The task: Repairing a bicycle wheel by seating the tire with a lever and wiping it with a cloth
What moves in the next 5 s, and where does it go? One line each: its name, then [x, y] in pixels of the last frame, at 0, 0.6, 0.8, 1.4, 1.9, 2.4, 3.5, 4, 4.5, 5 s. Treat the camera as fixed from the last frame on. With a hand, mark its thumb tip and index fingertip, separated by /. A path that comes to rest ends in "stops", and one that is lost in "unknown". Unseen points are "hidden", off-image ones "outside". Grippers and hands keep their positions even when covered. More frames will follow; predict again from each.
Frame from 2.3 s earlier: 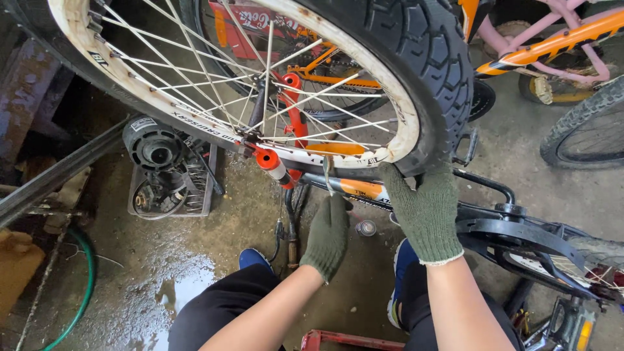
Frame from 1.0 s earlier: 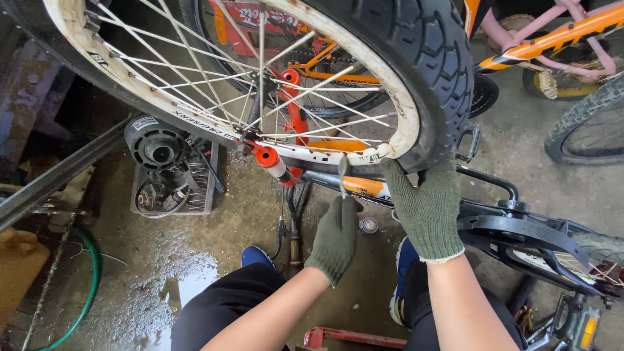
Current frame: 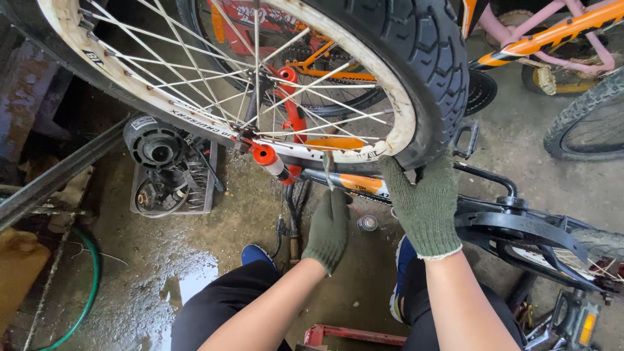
small wire brush: [327, 172] [345, 177] [325, 173] [322, 171] [328, 172] [324, 167] [336, 169] [338, 172] [345, 173] [339, 169]
left hand: [342, 189]/[352, 199] [354, 196]/[359, 204] [335, 189]/[343, 195] [334, 187]/[345, 193] [338, 189]/[348, 192] [336, 180]/[342, 190] [343, 187]/[346, 192] [345, 191]/[348, 202] [352, 192]/[356, 202] [352, 189]/[355, 197]
right hand: [378, 156]/[408, 135] [378, 154]/[409, 131] [377, 154]/[409, 132] [379, 154]/[412, 132] [379, 155]/[413, 132] [374, 155]/[398, 142] [377, 164]/[392, 154] [375, 169]/[393, 149] stops

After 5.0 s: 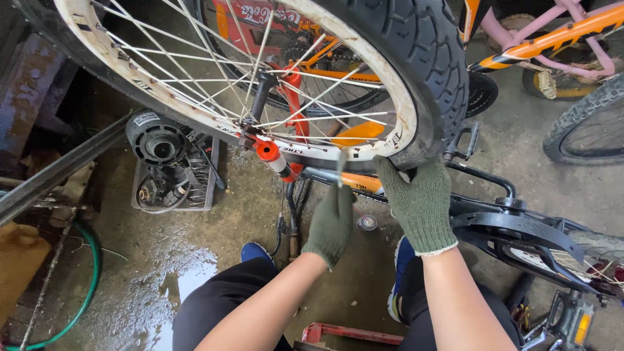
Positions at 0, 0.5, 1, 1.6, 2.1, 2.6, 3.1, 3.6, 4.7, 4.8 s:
small wire brush: [340, 169] [336, 169] [333, 171] [318, 170] [313, 161] [326, 172] [328, 166] [320, 167] [331, 173] [332, 170]
left hand: [352, 188]/[355, 197] [340, 186]/[348, 198] [341, 189]/[349, 202] [334, 191]/[345, 195] [329, 178]/[336, 180] [344, 196]/[350, 197] [346, 183]/[350, 188] [338, 182]/[345, 190] [340, 201]/[361, 201] [339, 197]/[359, 201]
right hand: [375, 165]/[391, 148] [372, 167]/[391, 149] [370, 169]/[390, 150] [368, 169]/[390, 149] [369, 172]/[392, 152] [366, 174]/[391, 153] [364, 174]/[390, 151] [357, 162]/[388, 155] [373, 159]/[385, 154] [374, 160]/[385, 154]

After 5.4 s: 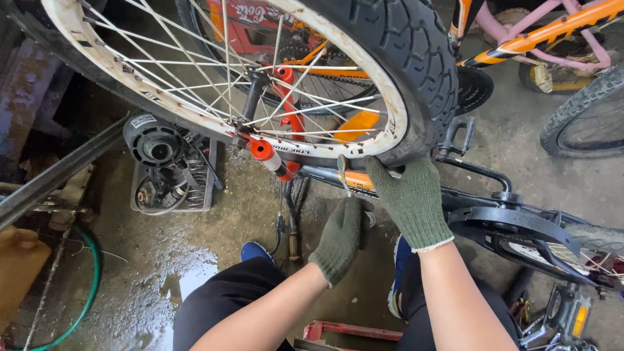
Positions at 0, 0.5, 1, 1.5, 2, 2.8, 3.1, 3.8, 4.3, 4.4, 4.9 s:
small wire brush: [342, 175] [336, 162] [345, 171] [340, 166] [336, 166] [339, 171] [337, 172] [332, 162] [344, 166] [340, 163] [343, 169]
left hand: [359, 200]/[375, 210] [350, 184]/[366, 201] [353, 194]/[367, 207] [350, 190]/[366, 203] [345, 190]/[361, 199] [351, 191]/[364, 206] [349, 199]/[364, 209] [346, 187]/[359, 199] [353, 187]/[365, 203] [350, 185]/[361, 199] [353, 191]/[360, 201]
right hand: [372, 159]/[384, 147] [370, 161]/[383, 148] [369, 163]/[383, 150] [369, 165]/[385, 151] [368, 166]/[386, 152] [364, 167]/[385, 152] [361, 166]/[382, 151] [361, 161]/[388, 148] [361, 159]/[383, 150] [362, 159]/[383, 152] [374, 159]/[395, 151]

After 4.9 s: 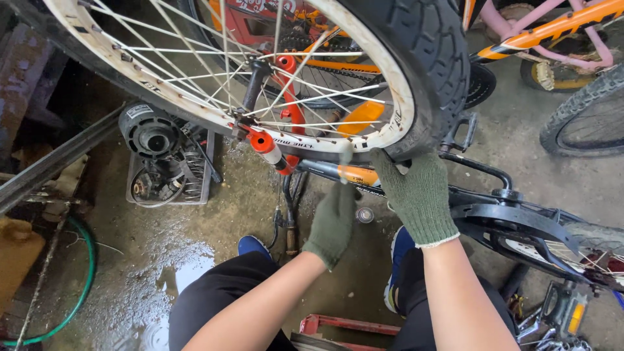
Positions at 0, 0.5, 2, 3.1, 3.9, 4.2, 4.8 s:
small wire brush: [344, 164] [337, 164] [319, 157] [322, 156] [336, 162] [326, 166] [313, 160]
left hand: [354, 187]/[361, 197] [344, 183]/[352, 198] [328, 188]/[335, 181] [334, 171]/[344, 186] [350, 182]/[353, 190] [339, 186]/[345, 197] [331, 187]/[332, 177]
right hand: [376, 154]/[397, 147] [384, 150]/[410, 137] [390, 145]/[432, 123] [358, 158]/[382, 127] [364, 153]/[381, 136] [366, 153]/[380, 142] [373, 154]/[382, 152]

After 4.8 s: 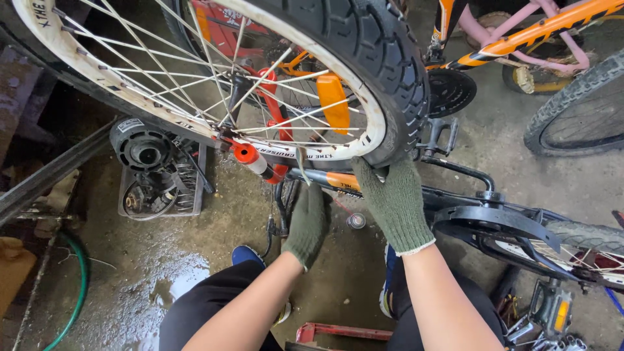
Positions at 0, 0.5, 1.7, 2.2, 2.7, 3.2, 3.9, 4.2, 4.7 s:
small wire brush: [301, 167] [302, 162] [324, 174] [328, 171] [329, 172] [312, 165] [340, 170] [331, 168] [336, 171]
left hand: [320, 192]/[321, 183] [319, 180]/[328, 186] [337, 208]/[329, 210] [342, 193]/[346, 200] [340, 191]/[343, 199] [331, 198]/[333, 196] [342, 187]/[346, 192] [341, 184]/[341, 188] [340, 187]/[341, 196]
right hand: [357, 159]/[366, 156] [361, 158]/[376, 142] [364, 158]/[380, 151] [368, 158]/[382, 151] [369, 156]/[383, 148] [371, 156]/[384, 148] stops

